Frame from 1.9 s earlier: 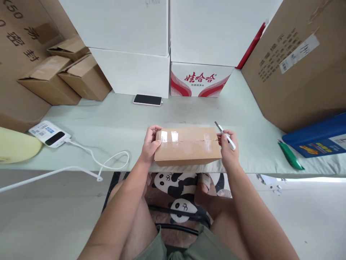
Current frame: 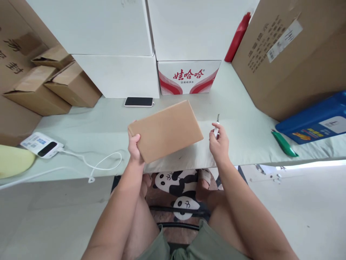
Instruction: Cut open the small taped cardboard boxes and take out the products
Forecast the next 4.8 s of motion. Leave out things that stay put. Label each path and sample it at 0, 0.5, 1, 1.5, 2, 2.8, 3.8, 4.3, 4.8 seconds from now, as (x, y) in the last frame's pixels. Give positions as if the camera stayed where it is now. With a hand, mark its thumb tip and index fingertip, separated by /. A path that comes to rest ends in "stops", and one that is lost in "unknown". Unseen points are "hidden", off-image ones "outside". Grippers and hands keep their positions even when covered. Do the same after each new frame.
small taped cardboard box: (166, 131) (185, 141) (186, 142) (189, 143) (187, 143) (187, 142) (193, 142) stops
white utility knife: (217, 128) (262, 126) (227, 124) (200, 127) (198, 127) (209, 132) (250, 126) (256, 131) (252, 132)
left hand: (139, 135)/(143, 124) (167, 163)/(153, 129) (174, 165)/(167, 139) (176, 165)/(168, 138) (176, 165)/(169, 138) (175, 165)/(169, 138) (174, 163)/(168, 138) stops
right hand: (209, 134)/(209, 126) (248, 123)/(243, 112) (196, 133)/(192, 137) (180, 132)/(178, 139) (180, 136)/(177, 142) (190, 138)/(185, 140) (225, 131)/(221, 130) (229, 133)/(225, 133) (239, 124)/(238, 121)

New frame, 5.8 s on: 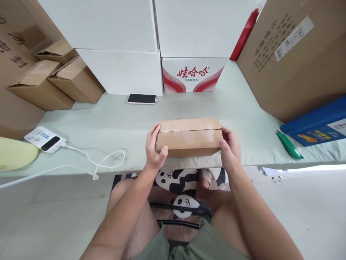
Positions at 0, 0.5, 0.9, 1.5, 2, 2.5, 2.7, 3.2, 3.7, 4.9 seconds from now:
small taped cardboard box: (190, 137) (188, 137) (189, 137) (191, 138) (186, 141) (182, 142) (181, 142) (183, 142) stops
white utility knife: (225, 132) (223, 135) (221, 138) (267, 107) (192, 112) (185, 110) (189, 107) (190, 107) (186, 107) (191, 108)
left hand: (166, 145)/(161, 127) (168, 141)/(162, 137) (168, 141)/(163, 137) (171, 146)/(166, 150) (173, 152)/(170, 151) (173, 151)/(170, 151) (172, 152)/(170, 152) (173, 153)/(169, 155) (172, 152)/(168, 154) (170, 151)/(167, 154)
right hand: (219, 138)/(217, 128) (209, 142)/(209, 133) (223, 134)/(224, 131) (240, 116)/(243, 107) (175, 119)/(184, 131) (171, 116)/(181, 129) (174, 114)/(181, 126) (175, 114)/(183, 127) (169, 115)/(178, 126) (176, 119)/(179, 122)

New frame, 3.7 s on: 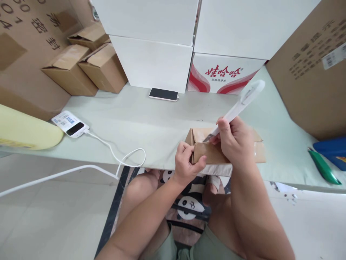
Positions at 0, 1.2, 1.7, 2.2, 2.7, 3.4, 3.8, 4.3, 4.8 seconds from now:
small taped cardboard box: (217, 147) (219, 146) (219, 147) (217, 147) (218, 147) (220, 148) (224, 154) (228, 151) (228, 151)
white utility knife: (236, 110) (243, 112) (241, 111) (239, 111) (237, 110) (267, 120) (257, 125) (239, 120) (236, 121)
left hand: (207, 156)/(197, 157) (204, 155)/(196, 156) (204, 155)/(196, 157) (204, 156)/(196, 157) (205, 155)/(197, 156) (204, 159)/(198, 161) (206, 164)/(201, 164) (205, 162)/(201, 162) (205, 162)/(200, 161)
right hand: (217, 117)/(215, 128) (224, 123)/(218, 124) (224, 122)/(218, 124) (221, 123)/(217, 127) (216, 122)/(215, 126) (237, 119)/(237, 122) (225, 134)/(237, 128) (217, 130)/(224, 124) (215, 131)/(222, 124)

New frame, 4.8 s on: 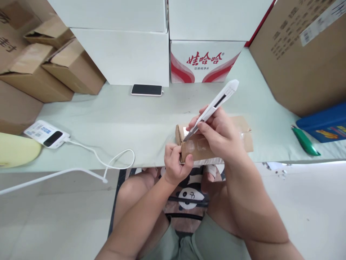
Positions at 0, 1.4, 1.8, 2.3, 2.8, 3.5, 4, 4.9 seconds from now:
small taped cardboard box: (211, 141) (208, 137) (208, 134) (212, 131) (214, 133) (221, 132) (216, 133) (197, 137)
white utility knife: (212, 109) (236, 94) (227, 97) (227, 97) (261, 88) outside (259, 124) (256, 118)
pink product box: hidden hidden hidden hidden hidden (214, 133) (214, 133) (190, 136)
left hand: (190, 155)/(186, 154) (187, 149)/(184, 151) (187, 138)/(184, 134) (188, 132)/(185, 134) (189, 139)/(186, 143) (196, 150)/(197, 148) (197, 142)/(194, 129) (168, 144)/(163, 131)
right hand: (194, 123)/(200, 114) (216, 108)/(218, 97) (209, 110)/(210, 101) (208, 111)/(207, 103) (225, 111)/(220, 102) (331, 117)/outside (239, 136)/(239, 129) (231, 145)/(212, 143)

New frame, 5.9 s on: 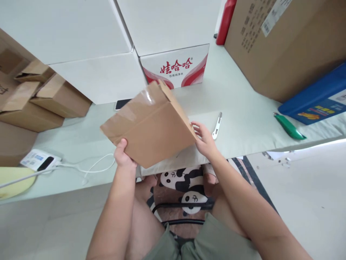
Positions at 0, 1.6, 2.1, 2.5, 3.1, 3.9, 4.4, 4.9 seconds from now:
small taped cardboard box: (150, 126) (181, 150) (175, 151) (174, 151) (174, 151) (181, 150) (185, 151) (161, 142)
pink product box: hidden (186, 142) (186, 139) (180, 143) (180, 151) (175, 151) (189, 148) (169, 133)
left hand: (125, 138)/(129, 133) (179, 174)/(154, 156) (177, 171)/(153, 153) (176, 171)/(151, 151) (178, 175)/(152, 149) (182, 174)/(161, 148) (182, 175)/(165, 147) (171, 159)/(146, 140)
right hand: (191, 133)/(189, 123) (195, 142)/(201, 140) (192, 138)/(194, 142) (182, 147)/(189, 147) (170, 148)/(178, 145) (171, 152)/(181, 155) (182, 152)/(190, 144) (176, 132)/(201, 108)

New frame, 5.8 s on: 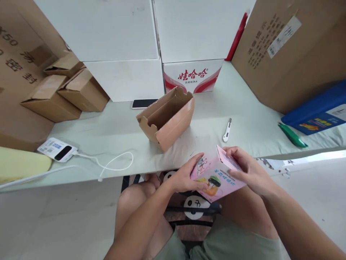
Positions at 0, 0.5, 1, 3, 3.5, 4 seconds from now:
small taped cardboard box: (167, 119) (167, 119) (167, 119) (165, 128) (200, 105) (231, 84)
pink product box: (217, 174) (214, 120) (235, 90) (198, 87) (198, 87) hidden
left hand: (209, 190)/(204, 153) (222, 129)/(219, 119) (225, 106)/(217, 102) (201, 163)/(199, 165) (197, 159)/(198, 162) (194, 152)/(195, 156)
right hand: (228, 166)/(229, 156) (220, 132)/(227, 112) (245, 101)/(240, 96) (199, 116)/(200, 114) unknown

